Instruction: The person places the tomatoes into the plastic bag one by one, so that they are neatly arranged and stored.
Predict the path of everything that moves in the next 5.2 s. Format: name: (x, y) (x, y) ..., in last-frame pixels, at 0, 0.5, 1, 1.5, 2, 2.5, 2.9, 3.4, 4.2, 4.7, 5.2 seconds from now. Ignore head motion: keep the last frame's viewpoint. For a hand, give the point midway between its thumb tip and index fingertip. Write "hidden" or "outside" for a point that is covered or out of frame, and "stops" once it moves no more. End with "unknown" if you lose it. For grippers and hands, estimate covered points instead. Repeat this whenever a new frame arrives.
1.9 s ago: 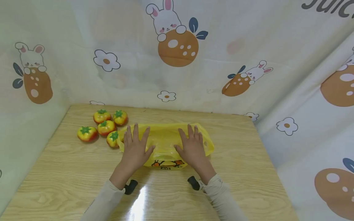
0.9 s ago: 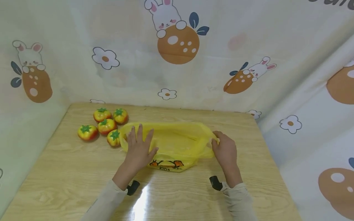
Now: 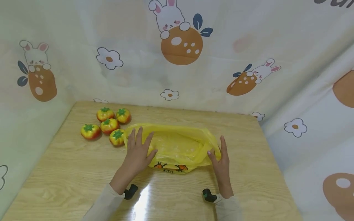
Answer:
yellow plastic bag: (172, 147) (166, 145) (169, 144) (172, 145) (171, 144) (170, 144) (167, 144) (164, 144) stops
yellow-red tomato: (91, 131) (91, 131) (91, 131) (91, 131) (91, 130) (91, 131) (94, 130) (98, 124) (129, 119) (145, 133) (148, 132)
left hand: (162, 140) (161, 142) (153, 141) (114, 134) (104, 129) (103, 130) (105, 130) (110, 124) (138, 121) (154, 133) (158, 131)
right hand: (220, 142) (211, 139) (218, 135) (219, 134) (217, 136) (215, 136) (215, 136) (212, 136) stops

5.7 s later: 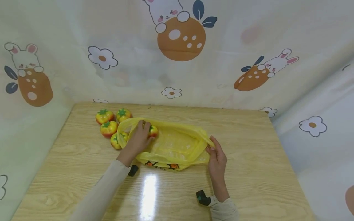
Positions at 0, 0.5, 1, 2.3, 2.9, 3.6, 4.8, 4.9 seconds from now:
yellow plastic bag: (165, 144) (165, 145) (166, 144) (163, 144) (163, 144) (163, 144) (159, 144) (158, 144)
yellow-red tomato: (149, 131) (151, 133) (140, 132) stops
yellow-red tomato: (109, 128) (109, 128) (109, 128) (110, 127) (110, 127) (111, 128) (98, 127) (98, 127)
left hand: (159, 130) (157, 135) (112, 132) (119, 127) (120, 128) (121, 128) (108, 126) (108, 126)
right hand: (216, 140) (218, 141) (216, 141) (214, 142) (213, 143) (212, 143) (209, 141) (208, 141)

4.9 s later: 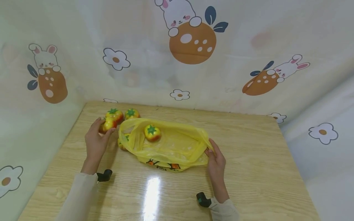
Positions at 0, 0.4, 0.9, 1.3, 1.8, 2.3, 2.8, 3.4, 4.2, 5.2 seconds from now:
yellow-red tomato: (108, 126) (110, 122) (115, 120) (130, 125) (156, 137) (164, 132) stops
left hand: (118, 124) (118, 122) (124, 121) (138, 126) (164, 138) (173, 134) (176, 132) (176, 133) (176, 133) (121, 134)

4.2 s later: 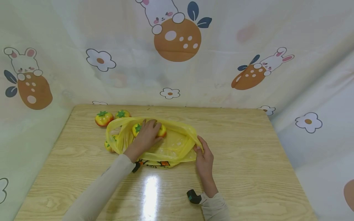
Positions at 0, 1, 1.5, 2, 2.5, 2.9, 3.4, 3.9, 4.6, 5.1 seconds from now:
yellow plastic bag: (154, 142) (154, 142) (154, 142) (154, 141) (157, 141) (162, 144) (163, 143) (162, 143) (159, 145) (159, 147)
yellow-red tomato: (138, 130) (138, 130) (138, 130) (138, 130) (141, 131) (146, 133) (145, 137) stops
left hand: (168, 132) (111, 136) (114, 140) (124, 138) (123, 138) (122, 138) (123, 137) (123, 138) (121, 141) (122, 142)
right hand: (203, 141) (202, 140) (202, 141) (202, 141) (208, 139) (215, 138) (212, 138) (210, 137) (208, 133) (208, 133)

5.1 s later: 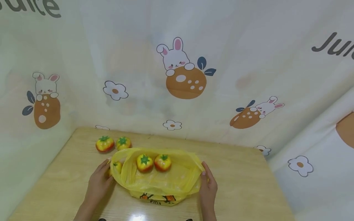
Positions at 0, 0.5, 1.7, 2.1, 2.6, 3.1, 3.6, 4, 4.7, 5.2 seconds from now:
yellow-red tomato: (116, 168) (116, 169) (112, 170) (101, 168) (90, 160) (107, 151) (136, 156) (157, 158) (177, 164) (182, 168)
left hand: (120, 167) (121, 167) (119, 168) (110, 165) (98, 157) (116, 152) (144, 155) (165, 157) (187, 163) (191, 167)

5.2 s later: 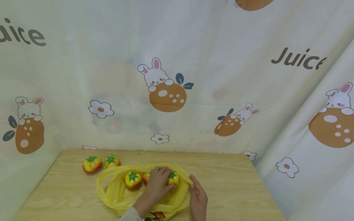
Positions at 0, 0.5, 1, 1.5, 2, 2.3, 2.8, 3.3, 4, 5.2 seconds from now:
yellow-red tomato: (92, 164) (92, 164) (92, 164) (92, 164) (92, 164) (93, 160) (94, 161) (93, 156) (95, 144) (109, 126)
left hand: (180, 177) (180, 179) (168, 176) (126, 164) (102, 157) (104, 155) (107, 159) (105, 156) (108, 143) (123, 123)
right hand: (197, 176) (196, 176) (198, 176) (198, 176) (198, 176) (199, 177) (202, 176) (202, 178) stops

